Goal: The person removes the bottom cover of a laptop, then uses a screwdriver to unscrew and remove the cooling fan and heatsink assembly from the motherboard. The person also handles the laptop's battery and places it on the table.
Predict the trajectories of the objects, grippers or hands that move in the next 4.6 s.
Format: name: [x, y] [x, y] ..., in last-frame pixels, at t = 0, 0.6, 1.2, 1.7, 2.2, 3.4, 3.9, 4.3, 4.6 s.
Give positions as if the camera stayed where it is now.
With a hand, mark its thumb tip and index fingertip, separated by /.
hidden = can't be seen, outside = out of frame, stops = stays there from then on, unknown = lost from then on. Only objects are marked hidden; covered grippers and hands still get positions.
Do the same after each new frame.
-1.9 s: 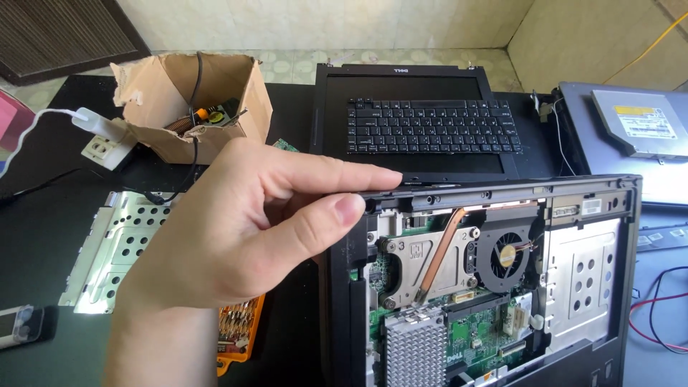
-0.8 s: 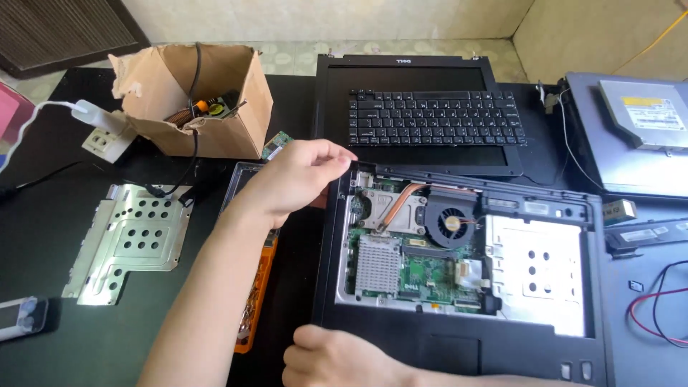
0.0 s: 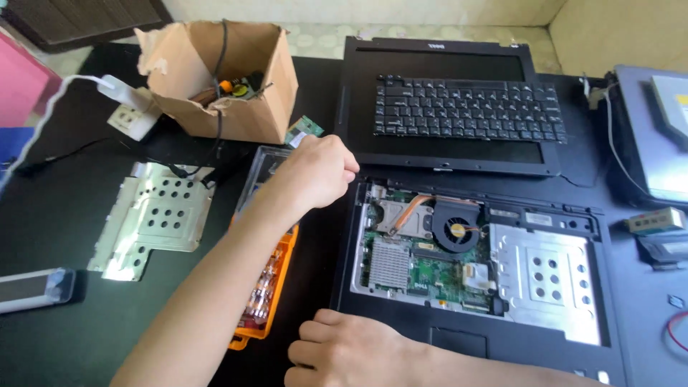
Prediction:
blue and gray screwdriver: [228, 228] [221, 230] [188, 150] [228, 111] [275, 122] [264, 109] [313, 112] [321, 109] [329, 104]
tiny dark screw: hidden hidden hidden hidden hidden [419, 220] [444, 212] [458, 193] [456, 183]
left hand: [352, 173]/[355, 167] [246, 193]/[240, 192] [193, 130]/[187, 114] [237, 105]/[226, 66] [280, 118]/[274, 86] [243, 86]/[210, 14] [282, 85]/[245, 23] [291, 86]/[244, 25] [301, 86]/[250, 27]
right hand: [289, 385]/[302, 376] [293, 383]/[295, 248] [332, 331]/[322, 204] [346, 301]/[358, 183] [349, 306]/[362, 183] [424, 227]/[405, 202] [440, 231]/[435, 220] [451, 216]/[457, 207] [446, 202]/[452, 193]

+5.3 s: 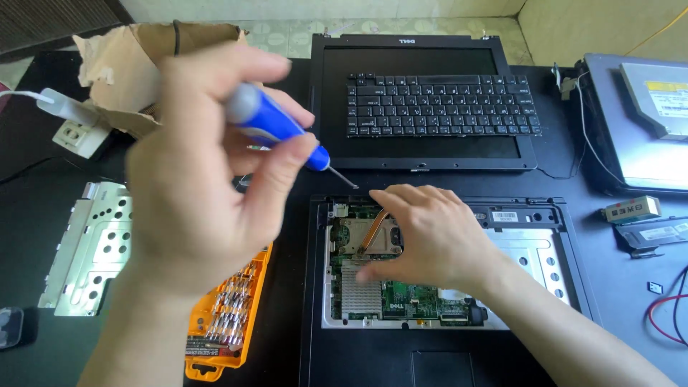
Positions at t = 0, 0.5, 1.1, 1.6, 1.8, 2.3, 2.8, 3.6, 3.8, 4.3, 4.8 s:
blue and gray screwdriver: [296, 141] [351, 145] [353, 138] [346, 135] [349, 138] [355, 144] [359, 146] [360, 155] [359, 154] [362, 144] [367, 159]
left hand: [307, 133]/[269, 74] [365, 142]/[359, 95] [365, 134]/[361, 85] [359, 126]/[352, 79] [362, 132]/[358, 82] [369, 141]/[365, 92] [373, 143]/[372, 97] [397, 143]/[383, 103] [360, 131]/[382, 80] [393, 138]/[395, 87] [373, 132]/[392, 90]
right hand: [355, 280]/[371, 187] [358, 298]/[368, 189] [378, 203]/[372, 202] [377, 204]/[385, 200] stops

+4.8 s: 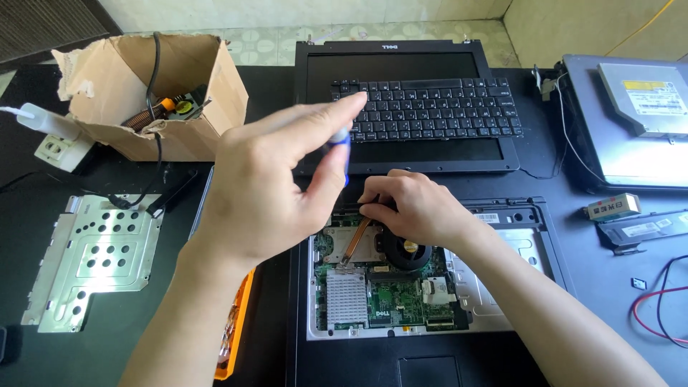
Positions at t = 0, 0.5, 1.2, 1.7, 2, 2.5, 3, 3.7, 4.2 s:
blue and gray screwdriver: [344, 168] [342, 173] [349, 174] [338, 174] [345, 171] [347, 164] [346, 158] [159, 81] [188, 150]
left hand: [349, 141]/[364, 100] [363, 145]/[365, 99] [356, 143]/[373, 109] [369, 145]/[359, 105] [376, 149]/[371, 112] [353, 144]/[367, 108] [369, 157]/[374, 116] [177, 50]/outside [203, 141]/[187, 114]
right hand: [366, 209]/[366, 206] [365, 209]/[366, 206] [365, 209]/[366, 205] [364, 211]/[365, 206] [365, 209]/[365, 204] [365, 209]/[365, 204] [364, 208]/[366, 204] [357, 226]/[343, 209] [351, 240]/[341, 203]

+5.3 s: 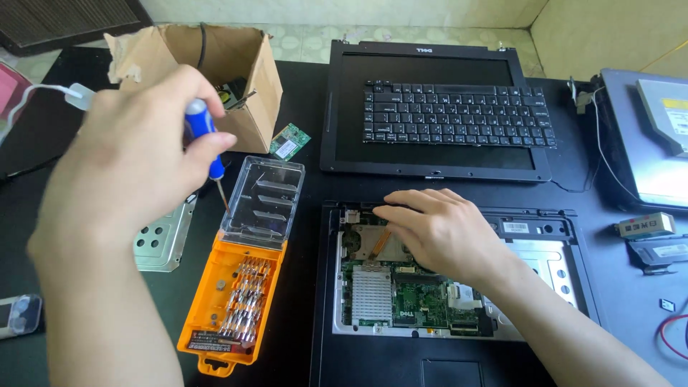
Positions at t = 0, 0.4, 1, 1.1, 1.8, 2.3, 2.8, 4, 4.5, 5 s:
blue and gray screwdriver: [212, 157] [222, 158] [218, 166] [213, 158] [268, 196] [276, 193] [291, 174] [462, 141] [457, 143] [468, 145]
tiny dark screw: hidden hidden hidden hidden [429, 368] [441, 343] [431, 274] [471, 182] hidden hidden
left hand: [223, 142]/[210, 117] [236, 144]/[228, 127] [238, 138]/[218, 120] [227, 126]/[205, 101] [215, 91]/[188, 37] [248, 103]/[206, 35] [291, 133]/[243, 56] [476, 144]/[485, 92] [471, 148]/[482, 104] [479, 154]/[500, 112]
right hand: [393, 227]/[378, 209] [402, 214]/[390, 196] [398, 211]/[386, 195] [398, 209]/[386, 193] [450, 386]/[401, 356] [442, 327]/[411, 349] [433, 260]/[415, 282] [445, 208]/[427, 197] [442, 210]/[434, 189] [444, 210]/[439, 189]

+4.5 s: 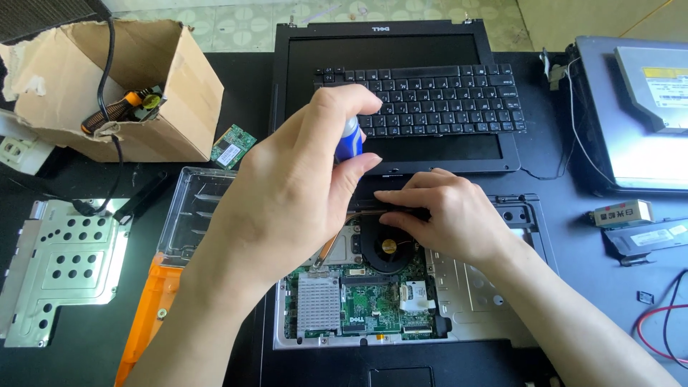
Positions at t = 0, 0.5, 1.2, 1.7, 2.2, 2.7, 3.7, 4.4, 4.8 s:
blue and gray screwdriver: [351, 158] [366, 160] [359, 183] [355, 187] [366, 188] [366, 187] [361, 200] [349, 198] [362, 199]
left hand: [375, 160]/[369, 109] [386, 167]/[392, 118] [400, 159]/[391, 107] [365, 169]/[383, 121] [383, 157]/[395, 116] [406, 166]/[403, 120] [404, 179]/[385, 148] [391, 168]/[371, 123] [390, 165]/[392, 121]
right hand: [386, 218]/[376, 194] [386, 218]/[379, 195] [358, 230]/[363, 218] [363, 234]/[386, 209] [384, 240]/[441, 209] [386, 238]/[440, 205] stops

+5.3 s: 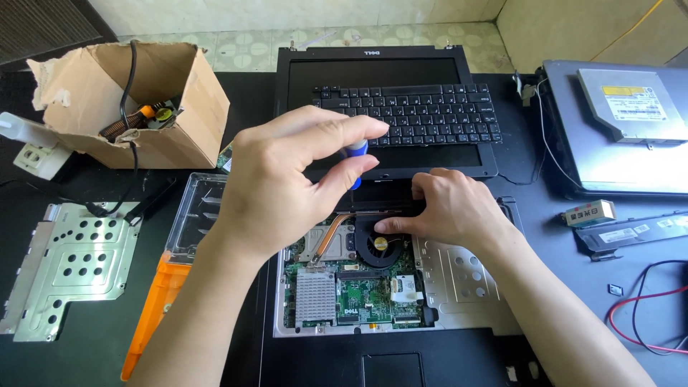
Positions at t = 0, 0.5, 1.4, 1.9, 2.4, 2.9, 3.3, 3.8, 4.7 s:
blue and gray screwdriver: [356, 175] [255, 107] [159, 172] [148, 164] [177, 162] [185, 149] [225, 169] outside outside
tiny dark screw: hidden hidden hidden hidden hidden [345, 236] [374, 266] [214, 223] [186, 218]
left hand: [376, 152]/[380, 123] [255, 103]/[230, 66] [157, 149]/[140, 128] [152, 139]/[130, 111] [178, 135]/[163, 114] [89, 68]/[78, 34] [143, 87]/[144, 59] outside outside
right hand: [376, 226]/[424, 209] [378, 217]/[420, 202] [366, 212]/[403, 210] [366, 211]/[404, 208] [365, 212]/[403, 205] [371, 236]/[358, 222] [383, 279]/[358, 256] [222, 228]/[222, 227] [193, 219]/[185, 215]

